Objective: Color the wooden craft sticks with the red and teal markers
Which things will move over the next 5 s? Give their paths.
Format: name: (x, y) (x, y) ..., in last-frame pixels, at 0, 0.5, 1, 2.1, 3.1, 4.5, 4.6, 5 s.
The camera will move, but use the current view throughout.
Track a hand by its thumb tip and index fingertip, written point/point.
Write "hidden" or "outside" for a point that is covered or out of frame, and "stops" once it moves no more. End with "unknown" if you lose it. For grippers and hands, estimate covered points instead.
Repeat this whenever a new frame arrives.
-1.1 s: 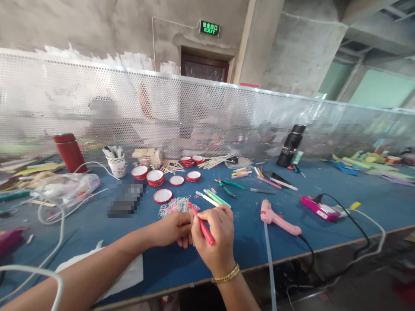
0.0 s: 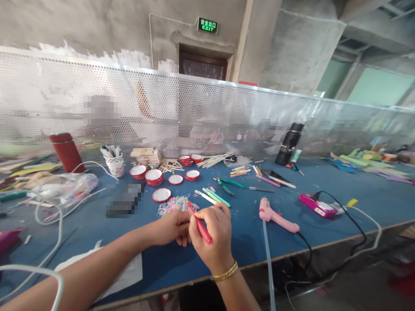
red marker: (201, 226) (204, 225) (202, 227) (201, 222) (203, 225) (204, 225) (204, 228) (209, 221)
right hand: (196, 216)/(197, 220) (199, 214)/(199, 219) (197, 217)/(197, 220) (195, 215)/(195, 215) (198, 215)/(198, 218) (199, 216)/(199, 220) (198, 216)/(199, 221) (202, 213)/(199, 206)

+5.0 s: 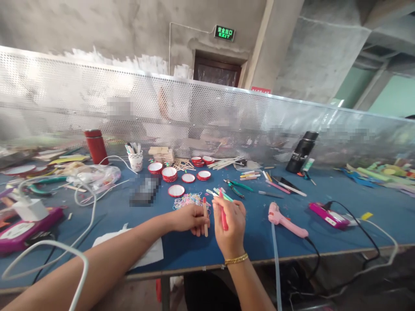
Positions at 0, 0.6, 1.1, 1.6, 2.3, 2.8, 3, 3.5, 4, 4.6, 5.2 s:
red marker: (223, 213) (218, 212) (219, 210) (219, 211) (222, 209) (222, 208) (224, 207) (226, 208) (228, 207) (231, 208) (231, 208)
wooden craft stick: (206, 217) (205, 218) (206, 218) (206, 219) (207, 217) (207, 217) (208, 215) (211, 214) (211, 211) stops
left hand: (215, 222)/(206, 228) (211, 225)/(206, 229) (210, 224)/(206, 229) (213, 223)/(206, 229) (216, 222)/(206, 228) (215, 223)/(206, 227) (214, 225)/(206, 227) (221, 174)/(219, 178) (224, 176)/(226, 174) (215, 178)/(218, 174) (197, 208)/(201, 202)
right hand: (216, 206)/(214, 199) (202, 212)/(210, 204) (203, 213)/(211, 204) (207, 212)/(212, 204) (209, 211)/(214, 203) (210, 210)/(214, 203) (211, 209)/(216, 201) (213, 206)/(219, 200) (215, 204)/(220, 199) (217, 205)/(222, 200) (218, 204)/(223, 200)

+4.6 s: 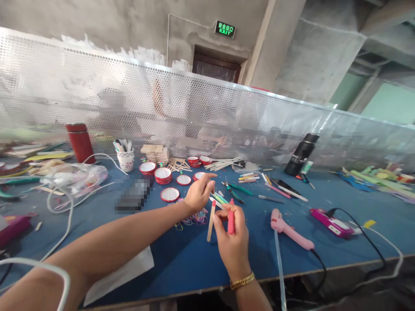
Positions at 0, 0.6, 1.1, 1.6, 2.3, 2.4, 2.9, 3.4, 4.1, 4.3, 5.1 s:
red marker: (231, 219) (232, 219) (232, 218) (229, 219) (226, 220) (225, 220) (228, 218) (227, 220) (216, 232) stops
wooden craft stick: (211, 221) (212, 223) (213, 221) (210, 223) (207, 225) (206, 224) (207, 221) (201, 222) stops
white paper tissue: (115, 270) (115, 270) (106, 260) (94, 289) stops
left hand: (213, 182)/(216, 177) (193, 219)/(197, 212) (127, 256)/(141, 237) (169, 265)/(186, 239) (196, 177)/(200, 171) (194, 183)/(198, 182) (209, 236)/(207, 225) (204, 237)/(205, 242) (206, 240)/(198, 243) stops
right hand: (216, 214)/(222, 209) (217, 214)/(223, 209) (218, 214)/(223, 209) (215, 215)/(221, 209) (212, 216)/(217, 210) (211, 216)/(216, 210) (211, 216)/(218, 208) (217, 215)/(218, 208) (211, 223)/(211, 223) stops

